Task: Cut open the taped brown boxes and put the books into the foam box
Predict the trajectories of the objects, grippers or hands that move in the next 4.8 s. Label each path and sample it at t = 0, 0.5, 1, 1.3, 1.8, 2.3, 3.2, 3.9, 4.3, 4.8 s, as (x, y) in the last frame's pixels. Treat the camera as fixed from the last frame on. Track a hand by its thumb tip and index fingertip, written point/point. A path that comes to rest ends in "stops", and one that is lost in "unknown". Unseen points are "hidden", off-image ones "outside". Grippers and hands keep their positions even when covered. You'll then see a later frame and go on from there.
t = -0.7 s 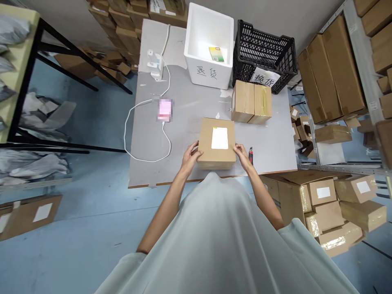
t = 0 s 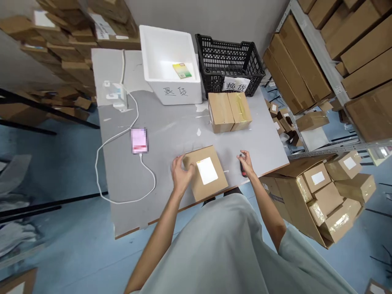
taped brown box with white label: (205, 172) (205, 169) (205, 169) (205, 169) (205, 169) (202, 170) (195, 173) (203, 177) stops
pair of taped brown boxes: (230, 111) (230, 110) (241, 107) (244, 106) stops
red and black utility knife: (243, 166) (243, 166) (243, 166) (243, 166) (240, 165) (229, 159) (221, 167) (215, 162) (194, 185) (192, 185)
right hand: (237, 156)/(241, 152) (245, 120)/(248, 118) unknown

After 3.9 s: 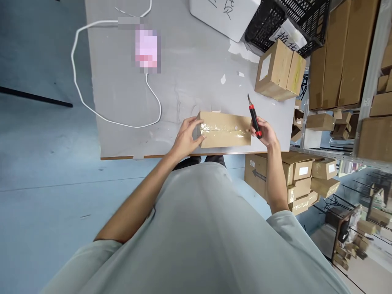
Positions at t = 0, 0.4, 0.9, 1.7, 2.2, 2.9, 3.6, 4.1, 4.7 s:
taped brown box with white label: (225, 130) (224, 130) (224, 129) (224, 132) (231, 133) (239, 139) (246, 141) (235, 133) (236, 133)
red and black utility knife: (254, 118) (223, 133) (220, 132) (222, 131) (245, 134) (257, 141) (270, 148) (256, 138) (264, 139)
left hand: (204, 137)/(203, 122) (204, 138)/(205, 124) (204, 138)/(205, 123) (207, 136)/(204, 122) (216, 135)/(208, 124) (232, 126)/(230, 117) (235, 127)/(234, 123) (232, 119)/(220, 114) (234, 120)/(221, 121)
right hand: (255, 117)/(253, 124) (222, 139)/(218, 134) (219, 135)/(211, 132) (221, 137)/(221, 133) (245, 138)/(242, 137) (261, 146)/(248, 139) (277, 152)/(264, 145) (263, 142)/(250, 134) (267, 145)/(258, 138)

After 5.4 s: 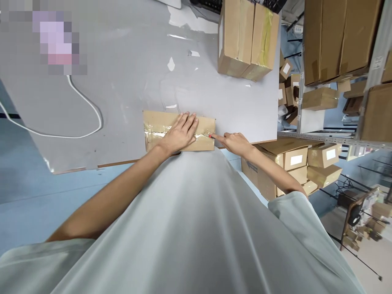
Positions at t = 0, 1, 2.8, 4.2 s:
taped brown box with white label: (179, 132) (188, 136) (188, 122) (187, 125)
red and black utility knife: (216, 136) (227, 143) hidden (182, 154)
left hand: (194, 137)/(201, 120) (198, 141)/(208, 125) (158, 117)/(159, 109) (160, 119)/(161, 110)
right hand: (223, 141)/(211, 134) (238, 145)/(222, 137) unknown

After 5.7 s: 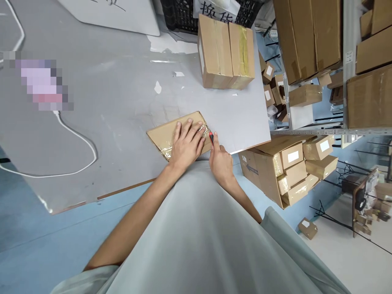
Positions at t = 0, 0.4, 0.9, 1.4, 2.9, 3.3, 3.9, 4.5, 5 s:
taped brown box with white label: (181, 136) (181, 138) (182, 138) (184, 139) (158, 147) (178, 141) (173, 142) stops
red and black utility knife: (212, 138) (213, 138) (218, 144) (214, 139) (205, 132) (213, 133) (168, 148) (159, 149) (207, 138)
left hand: (204, 139)/(208, 129) (205, 140)/(210, 129) (204, 142)/(211, 132) (206, 143)/(212, 134) (143, 163)/(142, 146) (146, 158)/(150, 145) (157, 160)/(153, 143) (157, 160)/(154, 142) (154, 160)/(152, 143)
right hand: (213, 149)/(214, 132) (216, 152)/(216, 131) (222, 158)/(222, 140) (216, 151)/(216, 132) (201, 134)/(203, 138) (211, 137)/(212, 137) (167, 152)/(164, 143) (162, 152)/(160, 147) (212, 139)/(208, 137)

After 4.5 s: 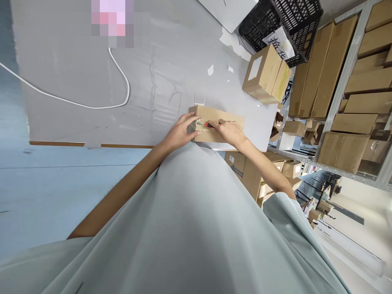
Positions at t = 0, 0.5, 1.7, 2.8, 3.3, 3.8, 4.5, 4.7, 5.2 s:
taped brown box with white label: (217, 124) (218, 125) (230, 127) (233, 129) (233, 130) (235, 134) (236, 132) (240, 131) (237, 131)
red and black utility knife: (211, 124) (242, 131) (255, 129) (224, 138) (222, 133) (226, 142) (245, 147) (260, 146) (259, 141)
left hand: (200, 133)/(201, 117) (203, 131)/(198, 117) (210, 121)/(209, 115) (222, 119)/(220, 113) (218, 117)/(221, 114) (220, 120)/(223, 118) (224, 116)/(225, 109) (248, 131)/(251, 125) (248, 138)/(250, 135)
right hand: (216, 128)/(209, 123) (246, 134)/(241, 131) (250, 131)/(248, 133) (223, 144)/(223, 134) (223, 147)/(222, 132) (226, 152)/(225, 141) (242, 152)/(241, 142) (257, 150)/(257, 140) (254, 144)/(253, 133)

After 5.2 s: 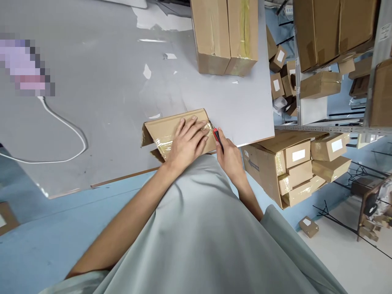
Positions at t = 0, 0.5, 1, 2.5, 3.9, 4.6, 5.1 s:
taped brown box with white label: (179, 136) (178, 136) (178, 134) (163, 130) (152, 131) (158, 131) (156, 135)
red and black utility knife: (218, 138) (213, 132) (220, 151) (223, 131) stops
book in translucent plastic wrap: hidden hidden hidden hidden (152, 117) (173, 129) (186, 128)
left hand: (205, 138)/(212, 132) (205, 137)/(212, 129) (203, 139)/(209, 130) (121, 133)/(122, 125) (172, 167)/(159, 167) (160, 142)/(160, 142) (188, 122)/(186, 121)
right hand: (219, 144)/(217, 127) (217, 147)/(214, 126) (223, 164)/(224, 147) (188, 127)/(198, 118) (163, 93)/(160, 89) (187, 127)/(179, 116) (197, 128)/(189, 117)

